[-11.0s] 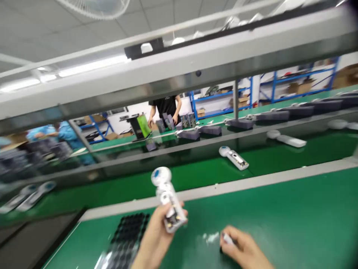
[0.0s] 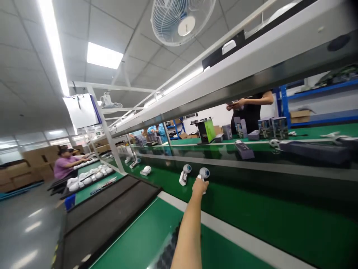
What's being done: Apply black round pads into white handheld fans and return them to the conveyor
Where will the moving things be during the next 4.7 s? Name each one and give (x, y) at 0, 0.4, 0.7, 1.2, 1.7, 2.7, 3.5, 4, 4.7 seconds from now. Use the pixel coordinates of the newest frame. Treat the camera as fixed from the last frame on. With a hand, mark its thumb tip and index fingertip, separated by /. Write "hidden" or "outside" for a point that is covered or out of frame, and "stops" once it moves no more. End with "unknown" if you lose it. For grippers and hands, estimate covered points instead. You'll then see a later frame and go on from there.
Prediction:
white handheld fan: (203, 179) (218, 200) outside outside outside outside outside outside hidden
left hand: (204, 183)/(199, 181) (219, 199)/(226, 203) outside outside outside outside unknown

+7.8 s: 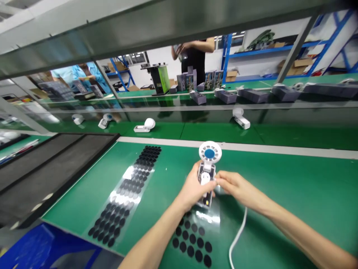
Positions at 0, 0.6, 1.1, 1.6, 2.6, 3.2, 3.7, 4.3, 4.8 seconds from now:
white handheld fan: (207, 173) (193, 156) (206, 159) (221, 162) (222, 175) (220, 173) (217, 174) (213, 172) (247, 132)
white charging cable: (243, 224) outside (236, 227) (240, 181) (247, 224) (245, 223) (243, 228) (247, 191) (244, 188)
left hand: (219, 183)/(210, 163) (200, 163)/(190, 153) unknown
right hand: (217, 179)/(221, 189) (205, 231)/(200, 227) unknown

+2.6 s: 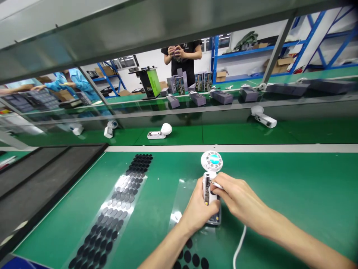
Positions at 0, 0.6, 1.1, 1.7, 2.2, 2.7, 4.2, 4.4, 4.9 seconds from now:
white handheld fan: (212, 187) (209, 187) (207, 187) (202, 187) (235, 139) stops
white handheld fan: (160, 132) (160, 132) (160, 132) (160, 132) (160, 132) (205, 130) (146, 178) (184, 188) (175, 179)
white charging cable: (242, 238) (240, 238) (238, 243) (241, 198) (237, 195) (234, 192) (263, 240) (232, 261) outside
left hand: (217, 203)/(214, 181) (217, 195)/(213, 178) (213, 189)/(214, 181) (205, 182)/(203, 184) (189, 119)/(186, 115) (195, 137)/(188, 132) (177, 168)/(170, 166) (199, 184)/(189, 170) (194, 176)/(185, 167)
right hand: (216, 186)/(216, 196) (219, 187)/(210, 193) (223, 191)/(210, 193) (235, 197)/(225, 196) unknown

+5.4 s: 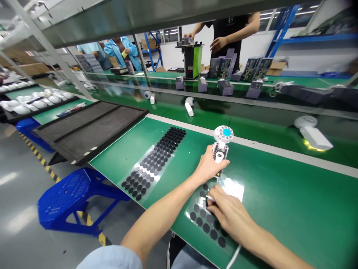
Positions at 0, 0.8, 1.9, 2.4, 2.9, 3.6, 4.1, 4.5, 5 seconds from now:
white handheld fan: (221, 149) (241, 162) (242, 160) (280, 107) stops
white handheld fan: (190, 106) (190, 106) (190, 106) (214, 105) (233, 125) (242, 162) (241, 159) (221, 143) (223, 146)
white charging cable: (235, 254) (256, 211) (249, 177) hidden hidden (266, 216) (258, 220) (233, 243) (232, 206)
black round pad: (208, 201) (238, 164) hidden hidden hidden hidden hidden hidden hidden
black round pad: hidden hidden hidden hidden hidden (214, 199) (214, 199) (207, 190) (215, 186)
left hand: (228, 161)/(218, 148) (236, 178)/(237, 157) (233, 163)/(230, 161) (228, 103)/(221, 100) (226, 125)/(231, 132) (235, 163)/(230, 160) (235, 164)/(223, 150) (226, 152)/(218, 141) unknown
right hand: (213, 201)/(211, 207) (241, 166)/(240, 172) (248, 176)/(234, 165) unknown

